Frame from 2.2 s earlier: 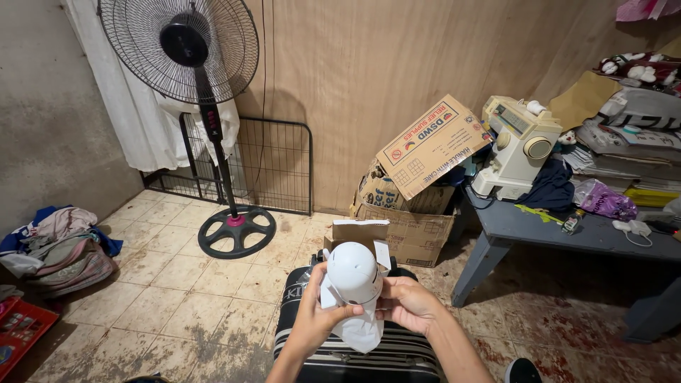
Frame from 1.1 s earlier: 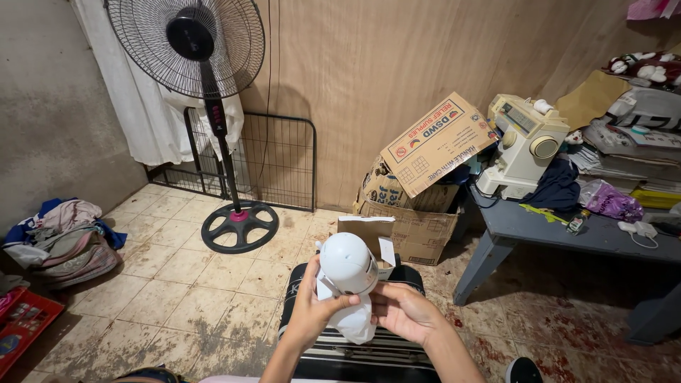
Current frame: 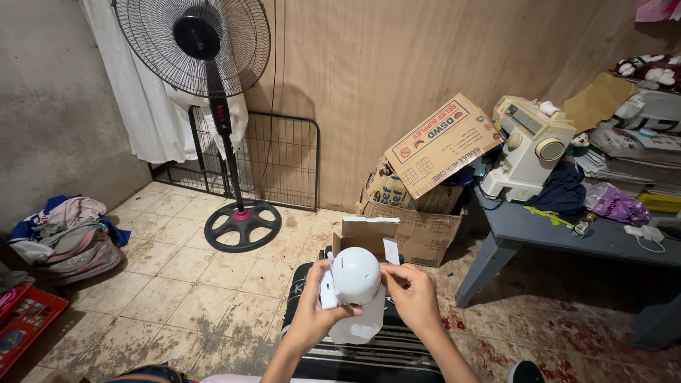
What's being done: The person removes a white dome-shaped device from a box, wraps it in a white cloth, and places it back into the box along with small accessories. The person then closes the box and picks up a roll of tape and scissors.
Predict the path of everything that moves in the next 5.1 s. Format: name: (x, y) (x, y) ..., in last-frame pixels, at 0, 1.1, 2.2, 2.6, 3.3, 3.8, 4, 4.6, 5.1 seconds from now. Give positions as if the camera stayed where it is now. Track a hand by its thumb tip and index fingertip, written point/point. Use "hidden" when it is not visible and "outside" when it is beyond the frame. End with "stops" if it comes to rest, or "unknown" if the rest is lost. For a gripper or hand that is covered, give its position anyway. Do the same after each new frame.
white dome-shaped security camera: (352, 278) (370, 294) (393, 303) (392, 310) (387, 315) (392, 322) (398, 317) (396, 318) (389, 316)
white cloth pouch: (359, 322) (361, 324) (352, 287) (353, 286) (351, 284) (345, 288) (351, 289) (360, 308) (364, 312)
left hand: (362, 314)/(337, 264) (366, 319)/(355, 272) (350, 297)/(343, 285) (355, 291)/(347, 291) (346, 289)/(343, 297) (356, 310)/(355, 315) (374, 324)/(371, 321) (336, 277)/(346, 288) (359, 305)/(358, 295)
right hand: (383, 274)/(380, 266) (389, 288)/(384, 281) (397, 300)/(395, 275) (394, 313)/(398, 282) (384, 320)/(398, 289) (389, 319)/(405, 299) (395, 315)/(409, 298) (405, 325)/(404, 289) (391, 336)/(396, 291)

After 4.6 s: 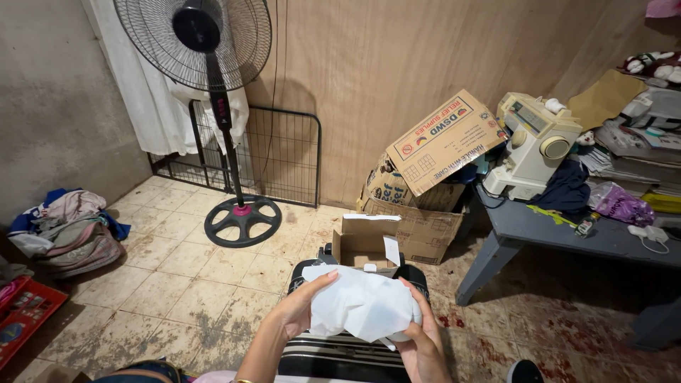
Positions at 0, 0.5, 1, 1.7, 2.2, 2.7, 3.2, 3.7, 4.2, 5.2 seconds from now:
white dome-shaped security camera: (396, 315) (389, 313) (390, 310) (389, 310) (374, 302) (357, 298) hidden hidden hidden hidden
white cloth pouch: (360, 304) (363, 309) (359, 310) (343, 334) (349, 332) (353, 331) (351, 331) (356, 332) (357, 328) (368, 321)
left hand: (336, 273)/(345, 284) (359, 301)/(357, 291) (347, 273)/(340, 285) (376, 312)/(368, 305) (365, 290)/(373, 298) (339, 285)/(355, 273) (339, 276)/(358, 281) (345, 278)/(368, 291) (347, 278)/(373, 289) (352, 263)/(351, 281)
right hand: (405, 322)/(405, 285) (390, 333)/(396, 288) (389, 322)/(399, 292) (381, 339)/(388, 285) (373, 326)/(373, 268) (388, 293)/(373, 291) (379, 308)/(383, 305) (378, 287)/(379, 292) (389, 279)/(390, 283) (369, 313)/(366, 291)

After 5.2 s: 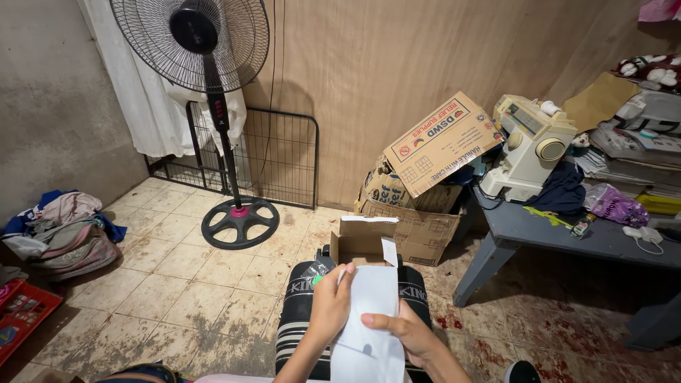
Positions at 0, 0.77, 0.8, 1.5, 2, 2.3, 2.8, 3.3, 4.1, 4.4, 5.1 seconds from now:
white cloth pouch: (368, 326) (351, 309) (348, 308) (340, 300) (339, 298) (337, 301) (340, 302) (344, 301) (365, 300) stops
left hand: (351, 267)/(351, 286) (341, 291)/(351, 300) (340, 291)/(351, 299) (335, 277)/(337, 288) (315, 271)/(326, 271) (316, 276)/(324, 276) (315, 276)/(330, 276) (320, 269)/(328, 266) (360, 286)/(360, 283) (362, 286)/(367, 280) (349, 278)/(359, 276)
right hand: (369, 317)/(366, 295) (371, 311)/(383, 275) (370, 320)/(384, 276) (390, 327)/(384, 307) (391, 314)/(400, 292) (399, 305)/(398, 298) (390, 305)/(387, 297) (399, 308)/(400, 312) (376, 325)/(382, 299) (375, 310)/(373, 299) (407, 283)/(382, 289)

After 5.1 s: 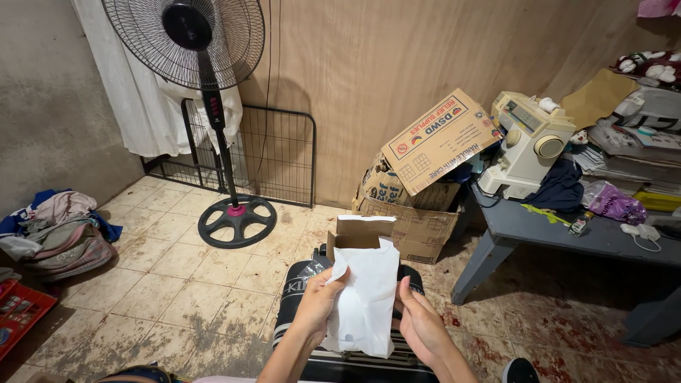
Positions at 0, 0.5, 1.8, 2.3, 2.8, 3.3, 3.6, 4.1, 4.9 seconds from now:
white cloth pouch: (363, 299) (358, 308) (356, 301) (352, 297) (353, 306) (357, 314) (359, 317) (353, 318) (352, 320)
left hand: (347, 276)/(357, 274) (348, 291)/(362, 282) (340, 281)/(351, 274) (327, 269)/(348, 286) (326, 280)/(344, 302) (343, 311)/(350, 303) (339, 310)/(348, 299) (311, 289)/(341, 304) (318, 308)/(334, 308)
right hand: (406, 281)/(380, 287) (370, 304)/(370, 298) (368, 305)/(364, 294) (377, 298)/(383, 275) (382, 288)/(380, 288) (378, 285)/(374, 286) (384, 285)/(376, 289) (380, 292)/(376, 293) (379, 291)/(376, 301)

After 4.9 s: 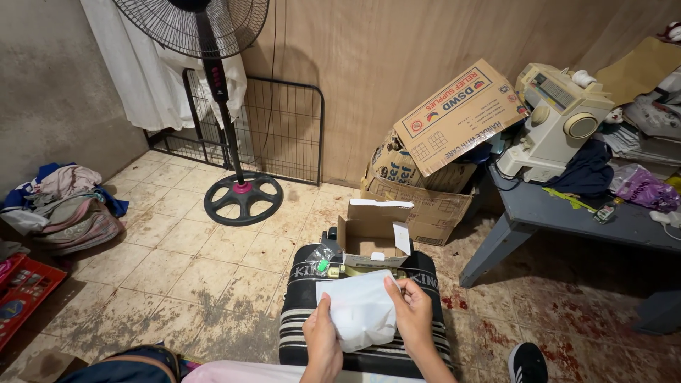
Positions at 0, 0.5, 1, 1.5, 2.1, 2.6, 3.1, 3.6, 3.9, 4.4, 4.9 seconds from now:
white cloth pouch: (360, 310) (361, 313) (352, 321) (358, 321) (356, 303) (350, 298) (356, 276) (374, 275) (359, 289) (359, 308) (360, 307)
small cardboard box: (376, 234) (376, 234) (376, 234) (376, 234) (376, 234) (376, 231) (378, 221) (357, 252) (362, 261) (360, 267) (359, 281)
left hand: (324, 296)/(340, 296) (327, 303)/(338, 303) (328, 297)/(335, 300) (369, 360)/(355, 293) (360, 306)/(353, 286) (334, 278)/(345, 280) (334, 249)/(352, 257) (357, 247)/(370, 255) (344, 259)/(351, 266) (359, 279)/(359, 287) (355, 271)/(358, 280)
right hand: (388, 282)/(386, 291) (389, 287)/(394, 272) (348, 359)/(342, 296) (359, 349)/(358, 293) (353, 333)/(360, 274) (394, 279)/(380, 241) (393, 262)/(386, 249) (366, 290)/(376, 258) (370, 321)/(386, 285) (388, 325)/(385, 310) (397, 309)/(405, 279)

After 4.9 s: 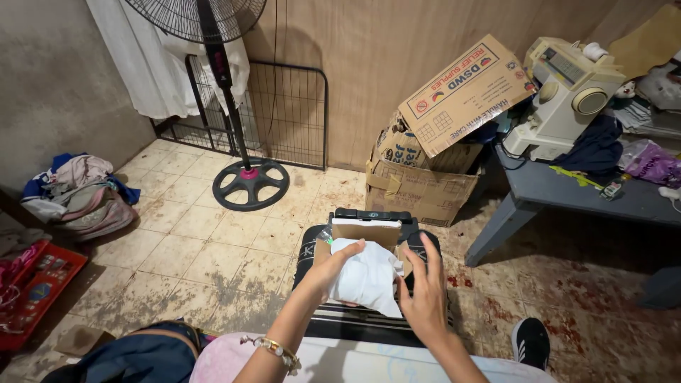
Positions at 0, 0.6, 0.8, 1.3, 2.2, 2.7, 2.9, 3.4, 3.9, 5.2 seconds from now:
white cloth pouch: (366, 278) (367, 275) (369, 272) (373, 267) (362, 263) (367, 259) (368, 261) (369, 259) (369, 257) (351, 267)
left hand: (360, 243)/(364, 253) (361, 237)/(367, 252) (361, 239)/(363, 254) (351, 238)/(338, 257) (356, 276)/(336, 267) (352, 267)/(347, 246) (343, 267)/(351, 240) (362, 276)/(356, 250) (359, 277)/(352, 250) (355, 291)/(331, 247)
right hand: (402, 278)/(408, 249) (372, 311)/(378, 249) (376, 307)/(381, 251) (378, 296)/(379, 249) (362, 282)/(379, 236) (383, 257)/(385, 235) (377, 261)/(386, 254) (380, 265)/(384, 260) (394, 263)/(395, 261) (369, 282)/(348, 253)

